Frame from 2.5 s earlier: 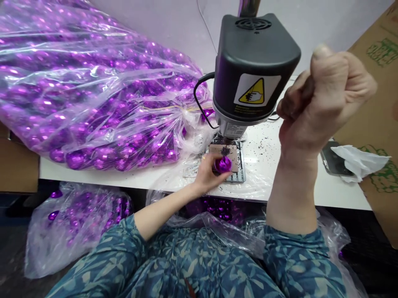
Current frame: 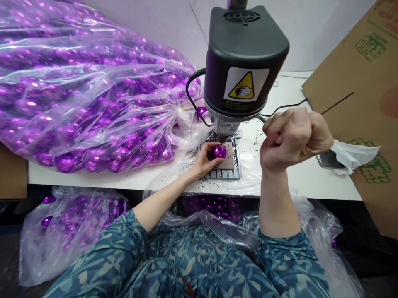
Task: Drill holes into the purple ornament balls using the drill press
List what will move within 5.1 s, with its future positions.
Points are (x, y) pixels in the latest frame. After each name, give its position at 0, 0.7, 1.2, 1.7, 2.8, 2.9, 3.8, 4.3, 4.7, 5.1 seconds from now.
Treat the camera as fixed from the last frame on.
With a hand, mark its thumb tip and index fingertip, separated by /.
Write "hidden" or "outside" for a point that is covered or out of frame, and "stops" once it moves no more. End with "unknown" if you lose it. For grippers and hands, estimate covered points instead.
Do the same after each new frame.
drill press feed lever: (265, 121) (261, 126) (270, 106) (269, 106) (269, 111) (269, 111) (269, 113) (268, 113) (267, 116) (262, 123)
purple ornament ball: (220, 152) (220, 152) (218, 166) hidden hidden hidden hidden hidden hidden hidden
purple ornament ball: hidden hidden hidden hidden (190, 128) (197, 136) (218, 148) (219, 151) stops
left hand: (225, 159)/(218, 146) (225, 158)/(218, 146) (228, 175)/(219, 162) (186, 145)/(189, 140) (190, 126)/(191, 119) (193, 130)/(198, 128) (220, 155)/(216, 141) (222, 159)/(217, 145) stops
right hand: (299, 108)/(288, 142) (272, 140)/(274, 156) outside/(301, 86) (315, 17)/(297, 89) (318, 48)/(293, 104) (320, 46)/(294, 102) (344, 55)/(296, 104) (325, 55)/(295, 107) (312, 78)/(290, 125) (284, 129)/(281, 150)

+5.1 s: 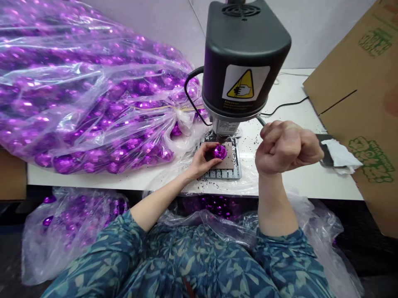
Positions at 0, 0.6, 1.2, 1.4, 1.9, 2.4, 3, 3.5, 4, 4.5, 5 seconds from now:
drill press feed lever: (263, 123) (266, 120) (268, 108) (268, 108) (268, 111) (268, 113) (269, 114) (264, 121) (261, 125) (268, 115) (269, 108)
purple ornament ball: (220, 152) (220, 151) (213, 189) (212, 191) hidden hidden hidden hidden hidden hidden hidden
purple ornament ball: hidden hidden hidden hidden (188, 133) (209, 146) (219, 151) (219, 152) (220, 152) (219, 152) (212, 229)
left hand: (222, 160)/(216, 147) (223, 159)/(216, 147) (186, 140)/(189, 137) (174, 127)/(177, 125) (188, 129)/(188, 125) (208, 146)/(204, 139) (222, 160)/(217, 145) (224, 161)/(217, 146) (223, 161)/(217, 145) (223, 160)/(216, 147) (188, 147)/(191, 145)
right hand: (286, 129)/(282, 151) (293, 107)/(281, 139) (328, 27)/(294, 96) (329, 30)/(297, 95) (328, 49)/(296, 104) (348, 58)/(301, 104) (358, 61)/(300, 106) (300, 112)/(289, 143) (277, 137)/(277, 155) (309, 71)/(289, 122) (331, 28)/(299, 95)

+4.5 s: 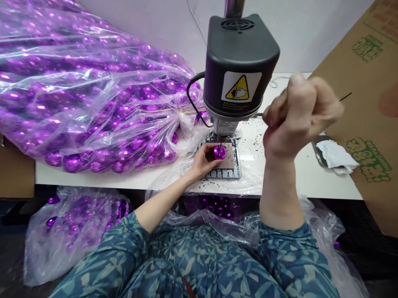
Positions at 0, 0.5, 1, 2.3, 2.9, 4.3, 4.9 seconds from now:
drill press feed lever: (263, 115) (264, 109) (264, 111) (263, 113) (263, 114) (259, 124) (262, 110)
purple ornament ball: (220, 152) (213, 228) hidden hidden hidden hidden hidden
purple ornament ball: hidden hidden (175, 127) (214, 147) (218, 151) (221, 152) (217, 224)
left hand: (223, 160)/(216, 148) (190, 148)/(192, 146) (177, 138)/(179, 135) (215, 150)/(212, 140) (220, 159)/(218, 145) (223, 160)/(216, 147) (201, 160)/(201, 155)
right hand: (295, 77)/(282, 122) (309, 43)/(290, 98) (319, 56)/(290, 101) (317, 71)/(289, 108) (324, 60)/(287, 109) (277, 126)/(275, 149) (303, 50)/(287, 102)

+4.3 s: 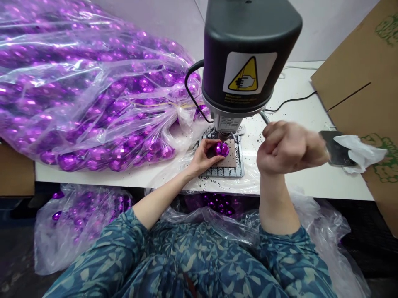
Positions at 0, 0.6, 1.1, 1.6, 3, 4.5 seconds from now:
drill press feed lever: (266, 120) (271, 104) (271, 104) (272, 105) (273, 110) (266, 119)
purple ornament ball: (222, 150) (217, 225) hidden hidden hidden hidden
left hand: (225, 158)/(217, 144) (201, 159)/(201, 152) (182, 118)/(183, 109) unknown
right hand: (289, 124)/(283, 149) (337, 16)/(303, 93) (338, 27)/(305, 101) (343, 36)/(301, 105) (348, 58)/(301, 113) (291, 127)/(284, 148)

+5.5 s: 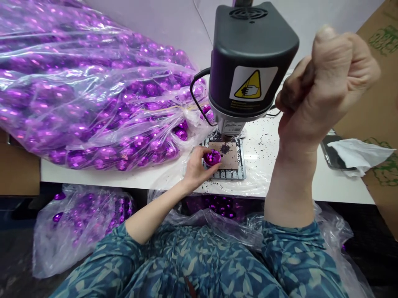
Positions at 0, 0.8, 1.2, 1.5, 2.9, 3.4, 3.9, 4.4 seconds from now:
drill press feed lever: (275, 106) (275, 107) (275, 110) (276, 111) (267, 126) (268, 128) (276, 107) (277, 107)
purple ornament ball: (181, 132) (181, 128) (194, 135) (216, 147) (224, 153) (224, 153) (222, 194) hidden
left hand: (221, 165)/(212, 155) (190, 134)/(189, 133) (200, 142)/(199, 132) (214, 145)/(215, 141) (226, 160)/(222, 146) (227, 159)/(222, 146) (211, 165)/(209, 158) unknown
right hand: (352, 30)/(316, 85) (334, 25)/(308, 99) (343, 32)/(305, 96) (356, 42)/(309, 95) (284, 139)/(284, 157) (285, 137)/(278, 158) (333, 10)/(312, 88) (331, 28)/(308, 95)

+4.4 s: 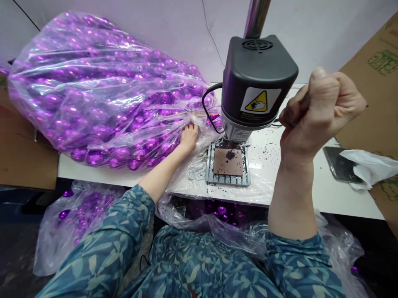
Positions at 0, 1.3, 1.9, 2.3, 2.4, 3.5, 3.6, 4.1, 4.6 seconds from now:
drill press feed lever: (280, 119) (278, 125) (278, 125) (275, 131) (273, 133) (279, 121) stops
purple ornament ball: hidden (227, 156) (230, 158) (230, 158) (230, 159) (225, 192) (221, 238) hidden hidden
right hand: (321, 62)/(307, 110) (323, 82)/(302, 118) (321, 87)/(303, 123) (305, 125)/(295, 155) (297, 137)/(291, 158) (319, 55)/(308, 107) (315, 61)/(307, 110) (317, 72)/(306, 115) (321, 78)/(299, 122)

